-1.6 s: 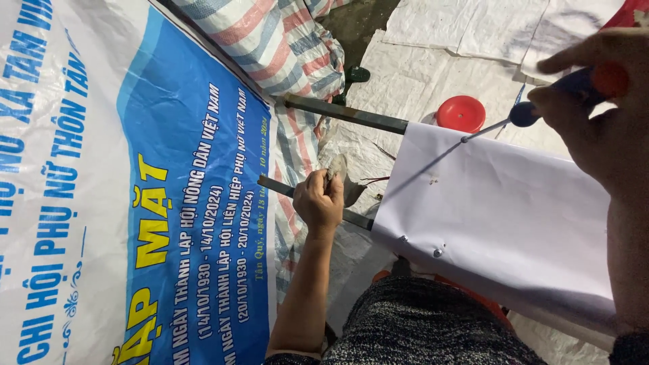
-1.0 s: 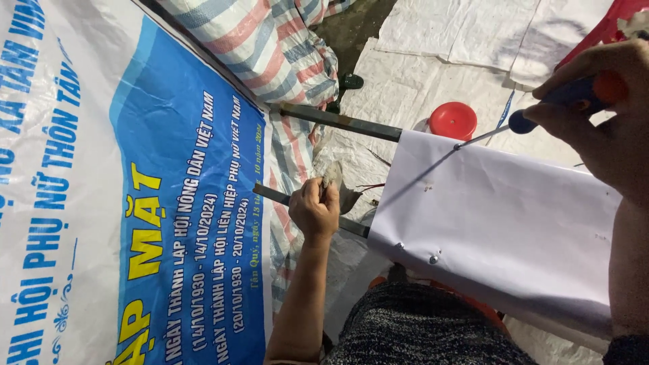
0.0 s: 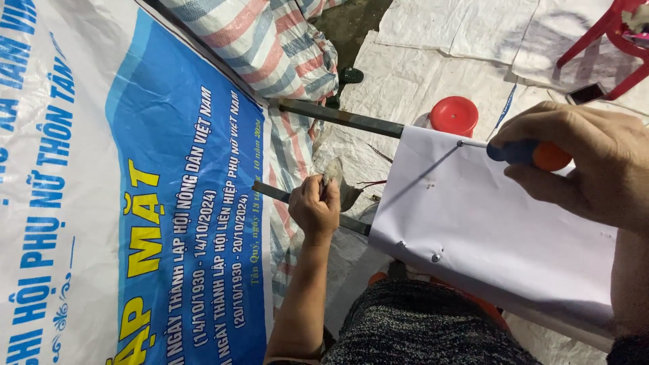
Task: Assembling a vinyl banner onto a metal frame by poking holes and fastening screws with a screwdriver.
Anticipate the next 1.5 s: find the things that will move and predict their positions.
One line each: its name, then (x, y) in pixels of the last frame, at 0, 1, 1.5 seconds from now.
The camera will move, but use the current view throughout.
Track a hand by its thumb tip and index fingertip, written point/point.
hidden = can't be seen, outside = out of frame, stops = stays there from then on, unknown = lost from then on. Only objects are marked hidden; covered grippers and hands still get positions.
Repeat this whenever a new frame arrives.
blue and orange screwdriver: (503, 151) (519, 112) (526, 115)
right hand: (506, 166)/(503, 135) (560, 95)/(569, 43) (534, 100)/(541, 86)

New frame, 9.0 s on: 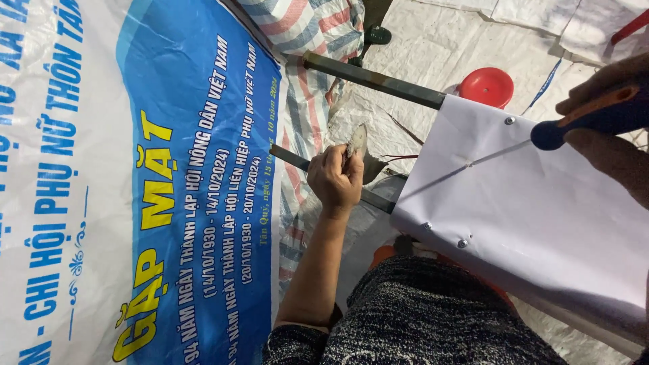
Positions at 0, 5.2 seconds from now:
blue and orange screwdriver: (549, 135) (542, 149)
right hand: (564, 124)/(572, 105) (556, 145)/(595, 100)

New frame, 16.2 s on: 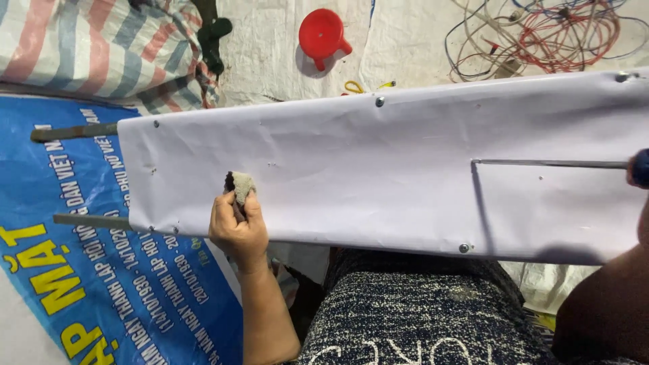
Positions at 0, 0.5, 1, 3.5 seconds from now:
small grey and brown rag: (240, 190) (238, 185) (237, 189) (242, 176)
left hand: (248, 191)/(240, 198) (245, 190)/(237, 195) (243, 192)/(235, 198) (257, 180)/(243, 176)

